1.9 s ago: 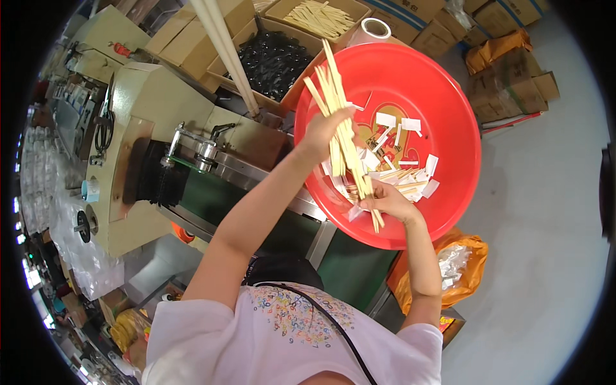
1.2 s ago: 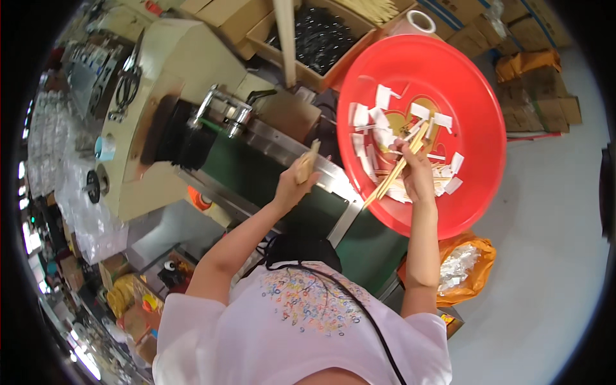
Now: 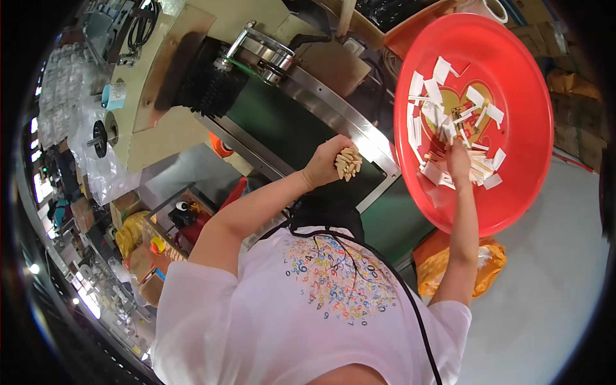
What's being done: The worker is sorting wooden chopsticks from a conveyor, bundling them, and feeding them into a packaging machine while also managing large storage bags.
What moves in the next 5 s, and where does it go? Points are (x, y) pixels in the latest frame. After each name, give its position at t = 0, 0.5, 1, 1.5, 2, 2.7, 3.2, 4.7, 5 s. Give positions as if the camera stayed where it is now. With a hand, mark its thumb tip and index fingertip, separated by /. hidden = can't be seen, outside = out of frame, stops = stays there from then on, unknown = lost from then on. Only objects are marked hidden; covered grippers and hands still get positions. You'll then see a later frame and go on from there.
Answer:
bundle of wooden chopsticks: (347, 163) (417, 158) (443, 152) (342, 140) (350, 155) (433, 149) (432, 172) (357, 154) (389, 161)
left hand: (356, 166)/(353, 151) (447, 163)/(445, 155) (468, 151)/(471, 143) (361, 146)/(359, 136) (363, 161)/(356, 153) (455, 160)/(453, 142) (448, 183)/(453, 163) (372, 161)/(371, 151) (411, 156)/(411, 149)
right hand: (451, 148)/(453, 144) (491, 151)/(486, 160) (484, 156)/(467, 139) (432, 159)/(440, 153) (437, 163)/(443, 155) (507, 139)/(500, 151) (495, 123)/(489, 122) (439, 150)/(444, 148) (436, 157)/(436, 156)

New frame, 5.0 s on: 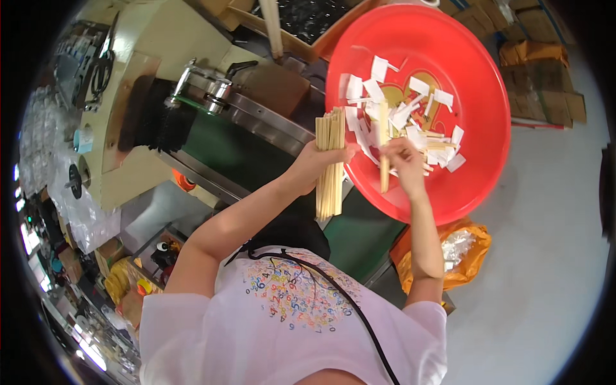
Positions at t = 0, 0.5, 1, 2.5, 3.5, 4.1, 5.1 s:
bundle of wooden chopsticks: (330, 163) (323, 164) (335, 168) (380, 144) (346, 132) (352, 149) (289, 172)
left hand: (350, 153)/(350, 147) (341, 153)/(341, 146) (356, 158)/(354, 153) (399, 131)/(400, 120) (366, 116)/(366, 106) (371, 141)/(378, 129) (298, 168)/(292, 157)
right hand: (384, 150)/(383, 150) (426, 144)/(429, 133) (422, 143)/(421, 137) (431, 130)/(424, 128) (414, 130)/(418, 131) (373, 110)/(363, 116) (369, 136)/(374, 135)

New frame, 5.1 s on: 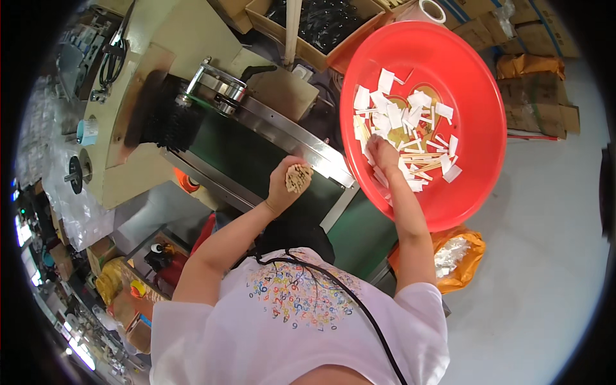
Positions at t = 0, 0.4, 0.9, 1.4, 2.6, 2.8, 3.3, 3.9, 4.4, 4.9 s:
bundle of wooden chopsticks: (298, 178) (294, 179) (294, 176) (299, 174) (293, 174) (295, 173) (291, 172) (298, 170) (300, 159) (304, 163)
left hand: (308, 174)/(302, 163) (307, 173)/(301, 162) (309, 169)/(305, 162) (309, 168)/(306, 160) (305, 167)/(305, 165) (307, 166)/(307, 165) (304, 167)/(304, 164) (313, 166)/(312, 162) (309, 160)/(303, 150) (313, 184)/(309, 149)
right hand: (372, 146)/(377, 144) (374, 125)/(378, 125) (399, 108)/(400, 107) (415, 160)/(421, 147) (443, 147)/(448, 153) (443, 151)/(443, 157) (412, 132)/(409, 140) (429, 181)/(430, 183) (467, 140)/(464, 138) (312, 168)/(305, 138)

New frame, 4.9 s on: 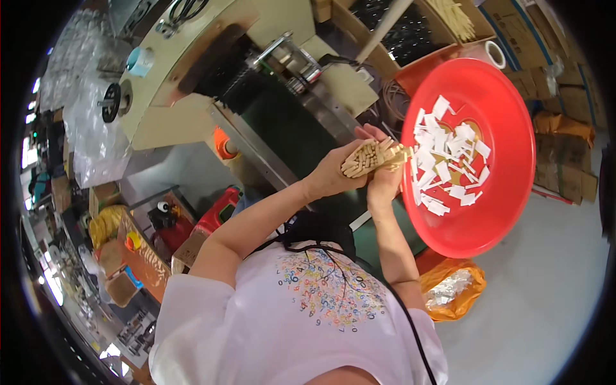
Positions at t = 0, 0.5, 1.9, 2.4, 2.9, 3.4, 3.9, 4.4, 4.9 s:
bundle of wooden chopsticks: (369, 158) (326, 169) (355, 170) (355, 176) (345, 155) (369, 156) (441, 176) (481, 179) (468, 148)
left hand: (370, 180)/(373, 146) (331, 179)/(334, 153) (344, 137)/(356, 144) (354, 137)/(367, 147) (364, 141)/(370, 142) (370, 142)/(387, 132) (452, 168)/(461, 159) (484, 174)/(484, 169) (487, 137)/(484, 137)
right hand: (383, 163)/(376, 135) (304, 191)/(337, 140) (336, 130)/(328, 130) (341, 128)/(334, 129) (376, 117)/(387, 95) (373, 182)/(366, 162) (426, 195)/(431, 176) (463, 195)/(473, 182) (455, 170)/(464, 154)

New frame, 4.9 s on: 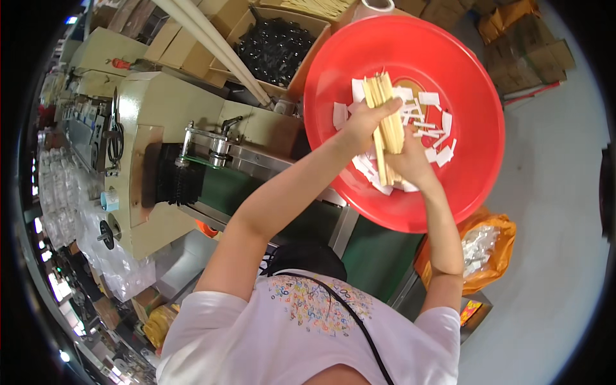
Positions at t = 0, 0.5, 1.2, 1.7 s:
bundle of wooden chopsticks: (385, 122) (333, 48) hidden hidden
large red plastic basin: (404, 123) (404, 123) (411, 125) (454, 185)
left hand: (392, 100)/(395, 100) (326, 22)/(331, 25) (312, 87)/(296, 70) (421, 264)/(444, 206)
right hand: (386, 152)/(390, 129) (377, 68)/(374, 54) (447, 223)/(462, 227) (426, 264)/(430, 254)

